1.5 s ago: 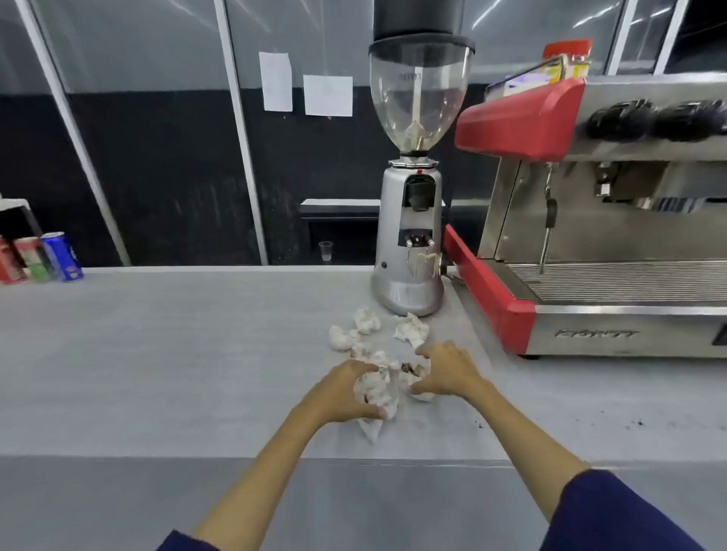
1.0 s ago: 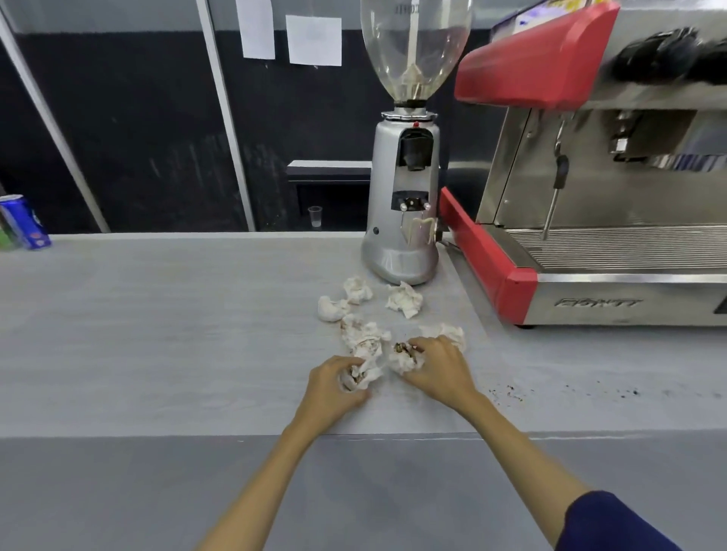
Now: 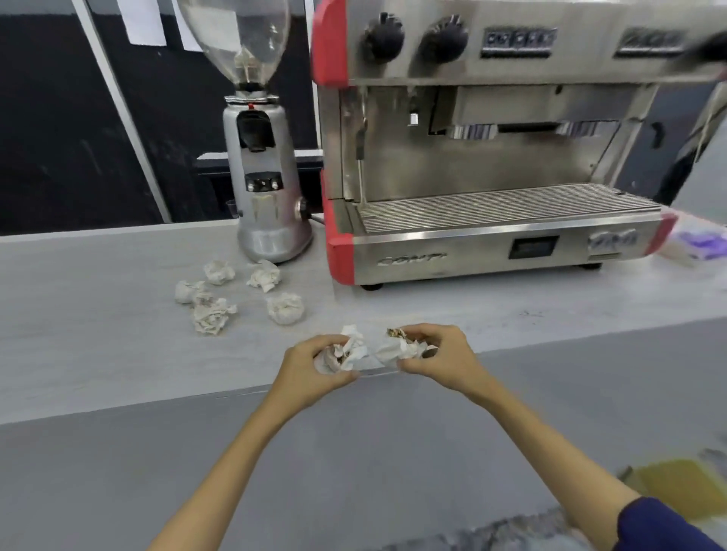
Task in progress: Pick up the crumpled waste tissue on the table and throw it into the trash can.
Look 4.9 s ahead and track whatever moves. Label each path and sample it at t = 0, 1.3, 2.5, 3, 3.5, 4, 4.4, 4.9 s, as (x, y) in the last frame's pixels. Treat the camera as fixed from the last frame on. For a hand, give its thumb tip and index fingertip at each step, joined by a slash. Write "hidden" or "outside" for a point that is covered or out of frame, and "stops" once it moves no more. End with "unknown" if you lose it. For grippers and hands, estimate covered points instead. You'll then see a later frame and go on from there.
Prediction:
crumpled white tissue: (348, 351) outside hidden hidden hidden hidden hidden hidden
coffee-stained crumpled tissue: (402, 349) outside hidden hidden hidden hidden hidden hidden
crumpled white tissue: (212, 316) (212, 316) (212, 316) (212, 316) (212, 316) (212, 316) (220, 313) (203, 303)
crumpled white tissue: (285, 308) (285, 308) (285, 308) (285, 308) (285, 308) (285, 308) (283, 311) (250, 299)
left hand: (355, 375)/(351, 342) outside outside/(719, 424) (580, 473)/(558, 454) (279, 429)/(279, 413) (217, 325)/(206, 294) (223, 325)/(223, 304) (205, 315)/(201, 297)
right hand: (400, 367)/(396, 336) outside outside (613, 458)/(596, 450) (306, 419)/(301, 414) (245, 318)/(248, 293) (283, 318)/(275, 303) (243, 314)/(242, 290)

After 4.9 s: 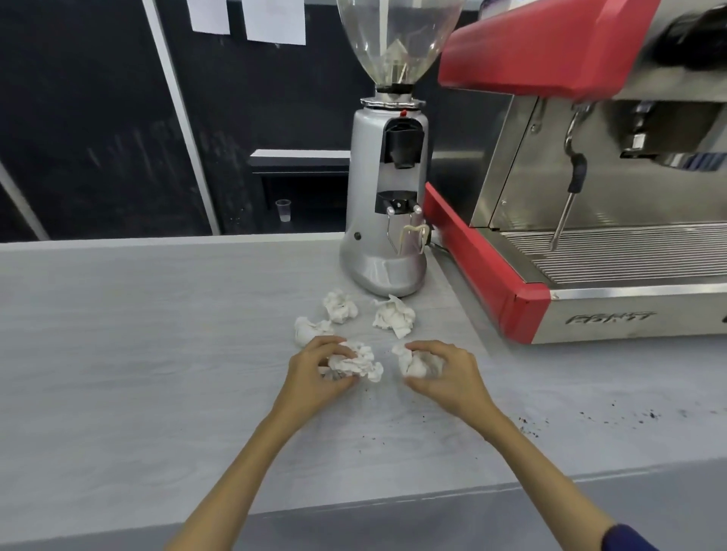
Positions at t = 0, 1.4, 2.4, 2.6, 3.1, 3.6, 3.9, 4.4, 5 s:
crumpled white tissue: (356, 362) outside outside outside hidden hidden hidden hidden hidden
crumpled white tissue: (416, 361) outside outside outside hidden hidden hidden hidden hidden
left hand: (358, 378)/(358, 357) outside outside outside outside outside outside (492, 469)/(477, 451) (337, 344)/(325, 286)
right hand: (408, 380)/(403, 348) outside outside outside outside outside outside (499, 434)/(483, 421) (381, 329)/(387, 292)

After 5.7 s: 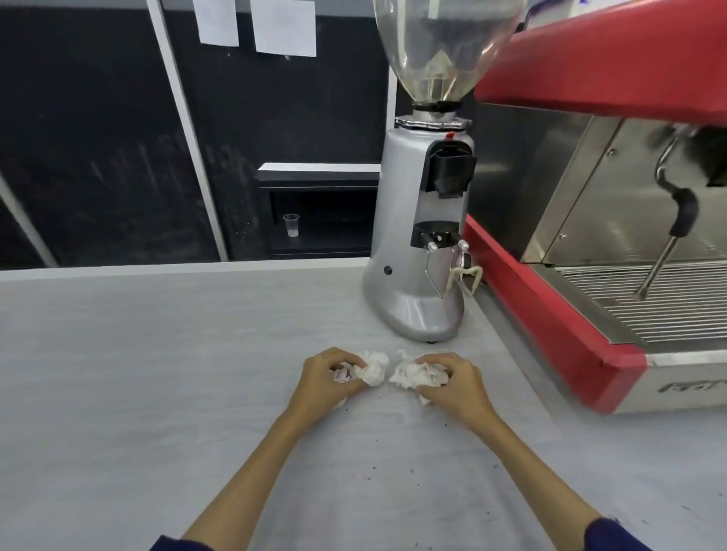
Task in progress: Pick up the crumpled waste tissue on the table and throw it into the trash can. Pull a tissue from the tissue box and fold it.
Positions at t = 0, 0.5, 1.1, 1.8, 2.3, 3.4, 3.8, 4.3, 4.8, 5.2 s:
pair of crumpled white tissues: (362, 369) (405, 409) outside outside outside hidden hidden hidden hidden hidden
crumpled white tissue: (418, 376) (477, 408) outside outside outside hidden hidden hidden hidden hidden
left hand: (370, 383)/(367, 368) (413, 432)/(414, 414) outside outside outside outside outside outside outside outside
right hand: (418, 389)/(416, 365) (472, 428)/(472, 395) outside outside outside outside outside outside outside outside

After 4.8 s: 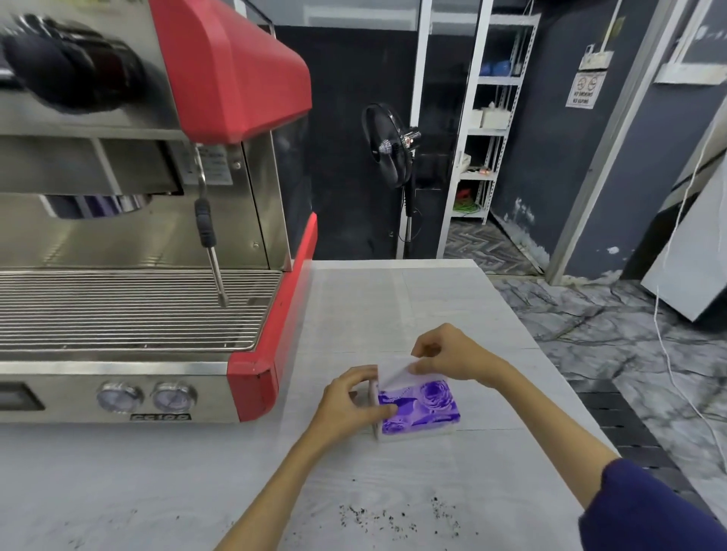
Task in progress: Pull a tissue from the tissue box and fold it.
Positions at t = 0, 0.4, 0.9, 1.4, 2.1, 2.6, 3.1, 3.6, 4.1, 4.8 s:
clean white tissue sheet: (404, 370) (412, 360) (417, 336) (428, 303) (419, 324) (276, 448) outside outside outside outside
left hand: (400, 408)/(384, 371) (401, 407)/(388, 372) (397, 408)/(387, 375) (398, 408)/(382, 371) (391, 326)/(381, 281) (239, 439)/(224, 395) outside outside outside outside
right hand: (408, 368)/(413, 364) (409, 345)/(413, 343) (419, 311)/(424, 310) (442, 265)/(445, 267) (420, 268)/(427, 266) (299, 337)/(310, 316) outside outside outside outside

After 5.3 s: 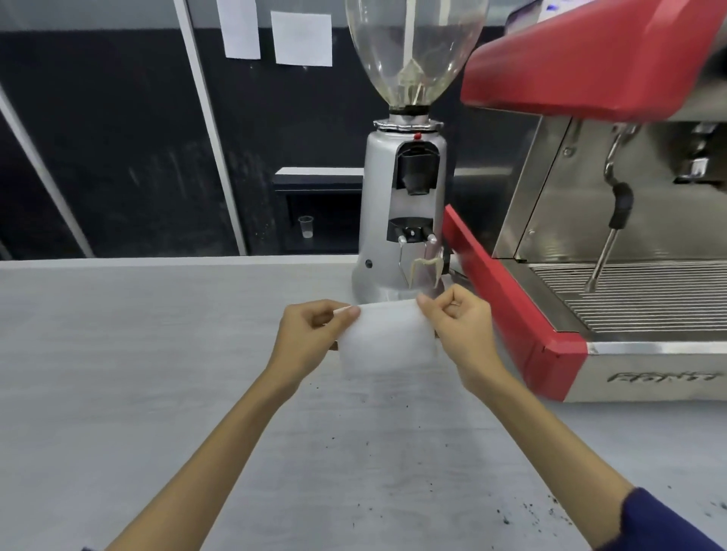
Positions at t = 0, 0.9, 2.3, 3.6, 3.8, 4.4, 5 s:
clean white tissue sheet: (386, 336) (389, 312) (386, 303) (397, 308) (397, 306) (380, 317) (362, 333)
left hand: (355, 308)/(360, 313) (365, 308)/(370, 295) (354, 291)/(356, 287) (364, 300)/(362, 268) (362, 301)/(373, 295) (346, 304)/(354, 300) (338, 332)/(344, 330)
right hand: (418, 295)/(438, 313) (407, 309)/(410, 294) (407, 296)/(407, 283) (411, 310)/(420, 288) (415, 304)/(430, 288) (402, 310)/(403, 306) (386, 333)/(383, 334)

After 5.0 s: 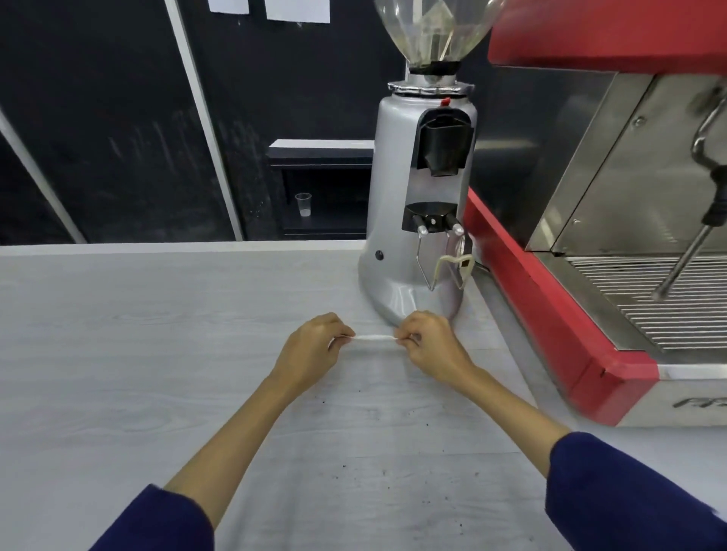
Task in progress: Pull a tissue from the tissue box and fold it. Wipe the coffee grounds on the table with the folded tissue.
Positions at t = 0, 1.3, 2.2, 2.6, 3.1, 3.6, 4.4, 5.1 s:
clean white tissue sheet: (374, 337) (346, 354) (359, 424) (399, 360) (407, 362) (413, 431) (360, 420) (275, 471)
left hand: (345, 336)/(353, 333) (320, 353)/(329, 352) (327, 422)/(341, 419) (369, 354)/(382, 351) (379, 356)/(394, 355) (384, 424)/(401, 420) (320, 421)/(337, 413) (244, 503)/(261, 485)
right hand: (401, 337)/(397, 338) (386, 350)/(365, 347) (393, 412)/(378, 415) (432, 355)/(420, 352) (441, 359)/(423, 358) (455, 424)/(433, 422) (398, 408)/(383, 409) (318, 429)/(295, 445)

